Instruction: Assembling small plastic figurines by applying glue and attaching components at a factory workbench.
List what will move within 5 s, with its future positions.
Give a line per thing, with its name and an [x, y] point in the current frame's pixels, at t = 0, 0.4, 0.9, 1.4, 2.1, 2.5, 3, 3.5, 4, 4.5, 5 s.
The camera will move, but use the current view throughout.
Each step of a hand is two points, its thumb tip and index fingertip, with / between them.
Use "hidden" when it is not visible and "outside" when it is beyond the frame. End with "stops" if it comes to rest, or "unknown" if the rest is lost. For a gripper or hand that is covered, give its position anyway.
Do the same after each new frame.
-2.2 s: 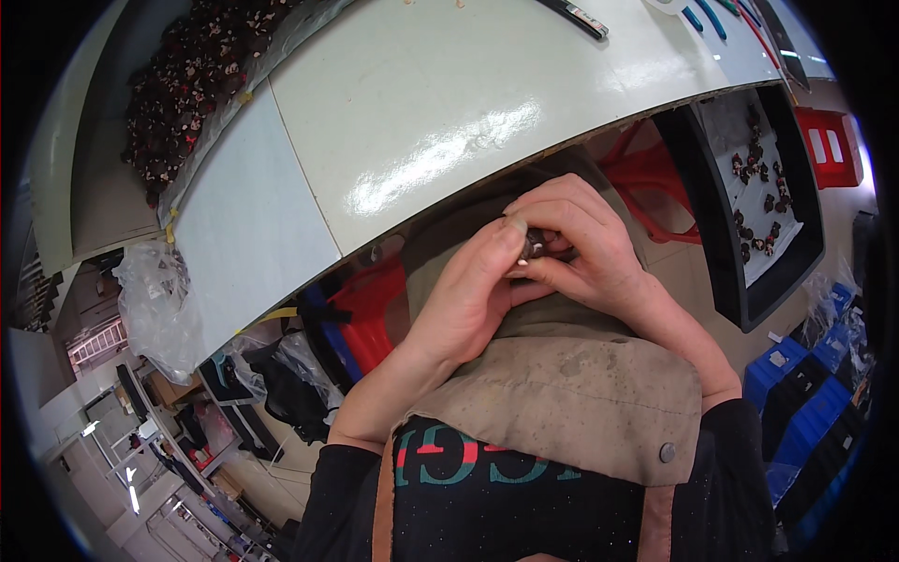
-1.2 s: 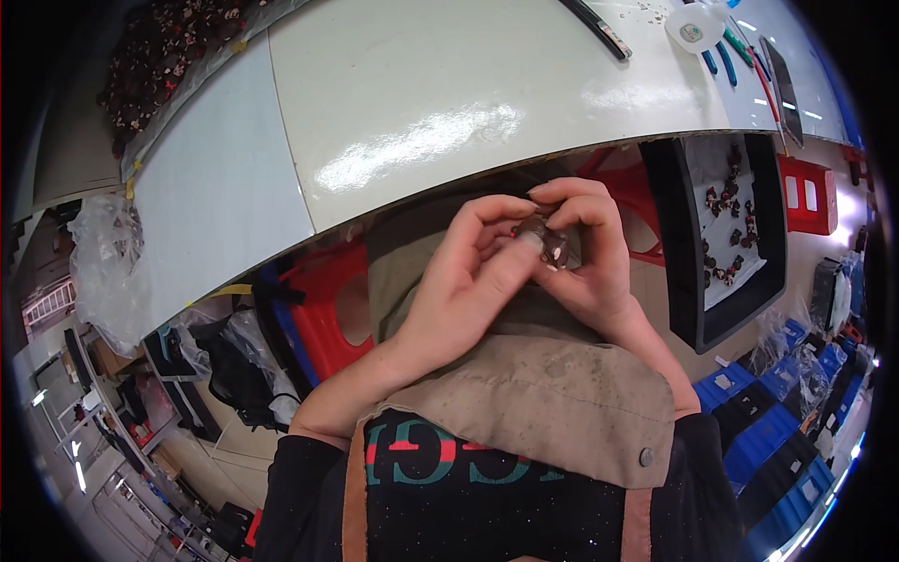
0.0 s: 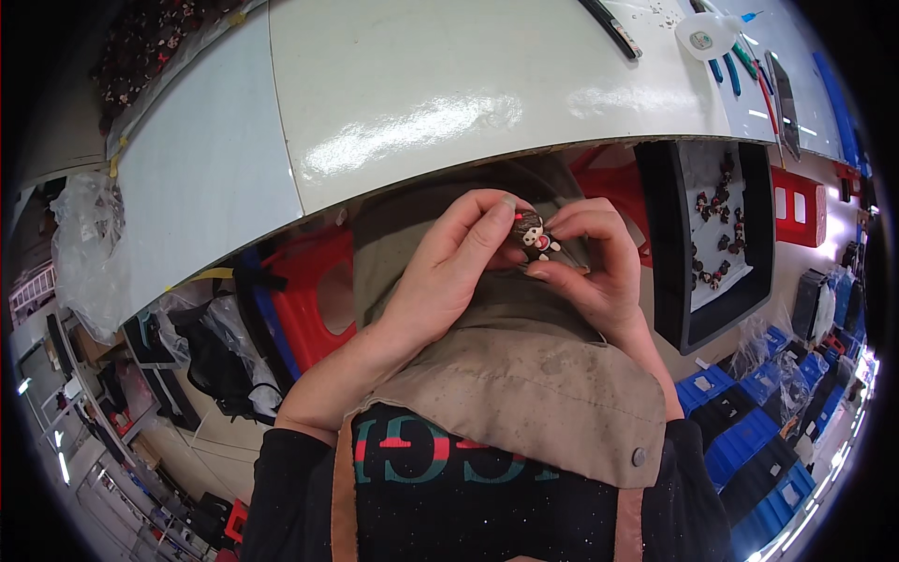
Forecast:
small brown monkey figurine with red bow: [535, 237] [535, 231] [711, 209] hidden hidden hidden hidden hidden hidden hidden hidden
small brown monkey figurine with red bow: hidden hidden hidden hidden outside [508, 223] [515, 239] [506, 250] [514, 256] [509, 259] [512, 262]
left hand: [498, 203]/[523, 207] [490, 196]/[525, 204] [484, 221]/[509, 193] outside outside [497, 252]/[507, 179] [488, 228]/[500, 194] [474, 226]/[498, 203] [493, 267]/[508, 222] [488, 267]/[510, 230] [485, 268]/[510, 233]
right hand: [529, 276]/[560, 232] [531, 273]/[560, 229] [714, 208]/[718, 205] [725, 222]/[726, 217] [631, 220]/[629, 206] [542, 251]/[541, 215] [529, 275]/[541, 251] [519, 285]/[529, 261] [517, 290]/[535, 250] [522, 278]/[530, 255] [516, 288]/[539, 253]

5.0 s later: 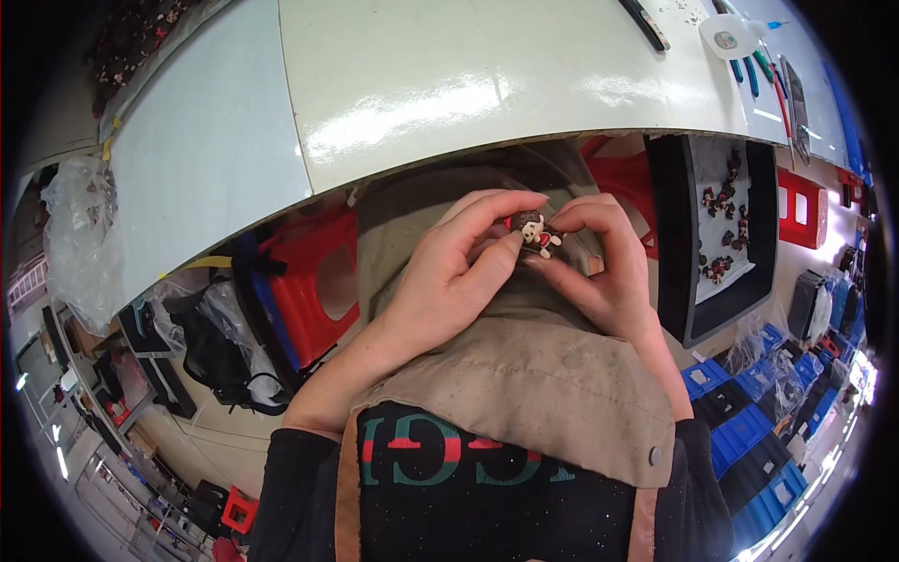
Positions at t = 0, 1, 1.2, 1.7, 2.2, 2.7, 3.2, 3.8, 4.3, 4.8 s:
small brown monkey figurine with red bow: [535, 235] [531, 229] [526, 226] [530, 222] [533, 221] [555, 236] [549, 238] [542, 203] [512, 222] [501, 233]
white glue bottle with blue needle tip: [729, 37] [729, 37] [729, 37] [729, 37] [729, 37] [729, 37] [729, 37] [729, 37] [736, 40] [706, 236]
left hand: [508, 240]/[534, 204] [509, 214]/[526, 180] [510, 212]/[527, 181] [507, 205]/[535, 177] [525, 215]/[540, 188] [545, 226]/[576, 202] [545, 227]/[564, 207] [525, 198]/[551, 179] [498, 240]/[534, 181] [501, 260]/[513, 189]
right hand: [537, 262]/[565, 225] [522, 264]/[557, 223] [522, 259]/[553, 226] [529, 257]/[559, 230] [537, 250]/[566, 223] [551, 246]/[561, 198] [553, 240]/[556, 204] [631, 197]/[649, 130] [722, 38]/[724, 38] [661, 265]/[689, 214]

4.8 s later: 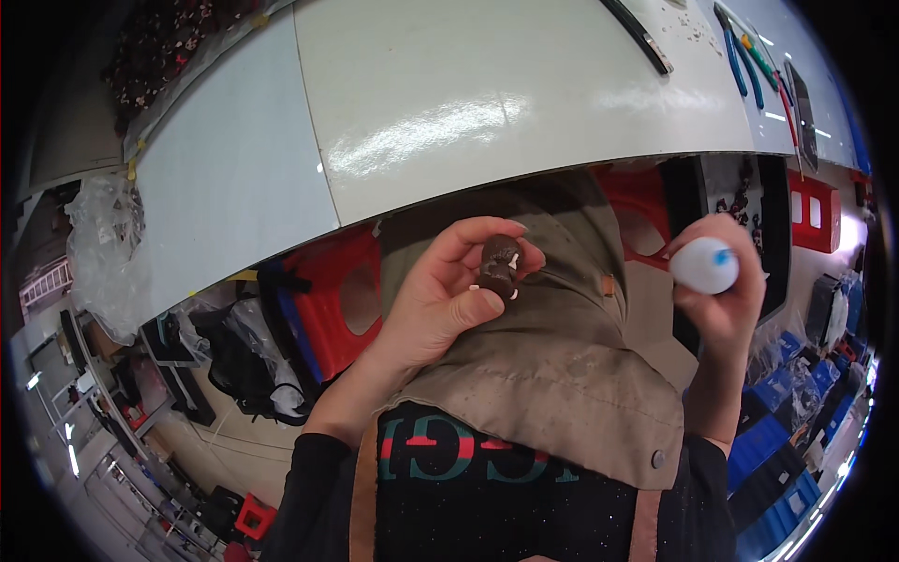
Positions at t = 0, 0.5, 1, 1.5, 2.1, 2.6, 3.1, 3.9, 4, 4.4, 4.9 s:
small brown monkey figurine with red bow: [499, 268] [514, 272] [516, 273] [520, 273] [520, 269] [525, 273] [524, 276] [527, 283] [525, 283] [505, 263] [473, 133]
white glue bottle with blue needle tip: [704, 266] [631, 293] [628, 293] [629, 293] [626, 291] [770, 107] [705, 27] stops
left hand: [493, 298]/[514, 223] [534, 319]/[525, 226] [536, 320]/[525, 226] [541, 320]/[524, 234] [541, 309]/[522, 239] [538, 302]/[521, 243] [546, 312]/[519, 253] [513, 277]/[537, 247] [511, 270]/[540, 248] [477, 219]/[528, 217] [458, 77]/[501, 97]
right hand: [659, 295]/[688, 243] [609, 335]/[639, 280] [606, 326]/[642, 284] [601, 330]/[638, 283] [600, 326]/[630, 280] [756, 117]/[754, 94] [723, 51]/[744, 34] [523, 286]/[520, 234] [519, 286]/[523, 238] [505, 271]/[511, 217] [470, 166]/[485, 96]

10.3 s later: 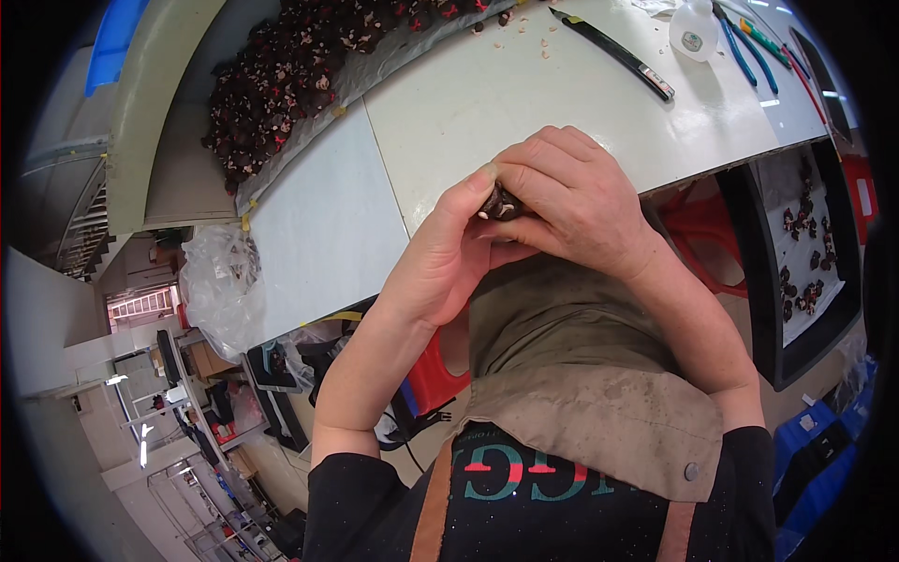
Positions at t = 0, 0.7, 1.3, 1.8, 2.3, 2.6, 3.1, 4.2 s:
small brown monkey figurine with red bow: [501, 204] [500, 204] [500, 205] [501, 206] [498, 206] [499, 207] [531, 270] [577, 310]
left hand: [472, 161]/[526, 176] [477, 165]/[527, 175] [478, 167]/[527, 170] [479, 167]/[527, 170] [476, 167]/[525, 171] [476, 168]/[525, 172] [503, 234]/[565, 244] [551, 298]/[602, 278]

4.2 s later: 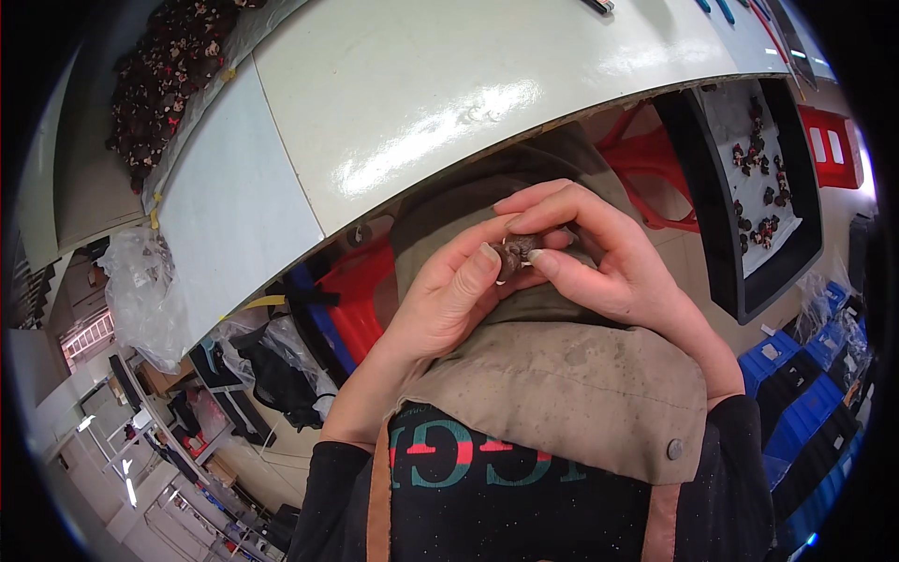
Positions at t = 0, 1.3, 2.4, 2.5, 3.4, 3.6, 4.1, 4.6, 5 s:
small brown monkey figurine with red bow: [514, 254] [534, 249] [537, 244] [537, 244] [537, 244] [538, 246] [539, 248] [585, 206] [773, 209]
left hand: [480, 243]/[539, 215] [551, 288]/[534, 212] [547, 279]/[522, 196] [548, 280]/[519, 191] [540, 274]/[523, 199] [543, 282]/[540, 211] [541, 277]/[540, 211] [540, 278]/[531, 196] [268, 48]/[255, 18]
right hand: [548, 263]/[525, 230] [559, 278]/[554, 224] [558, 275]/[555, 216] [558, 275]/[555, 216] [569, 261]/[558, 213] [569, 258]/[556, 215] [570, 248]/[557, 215] [599, 210]/[587, 169] [765, 212]/[771, 207]

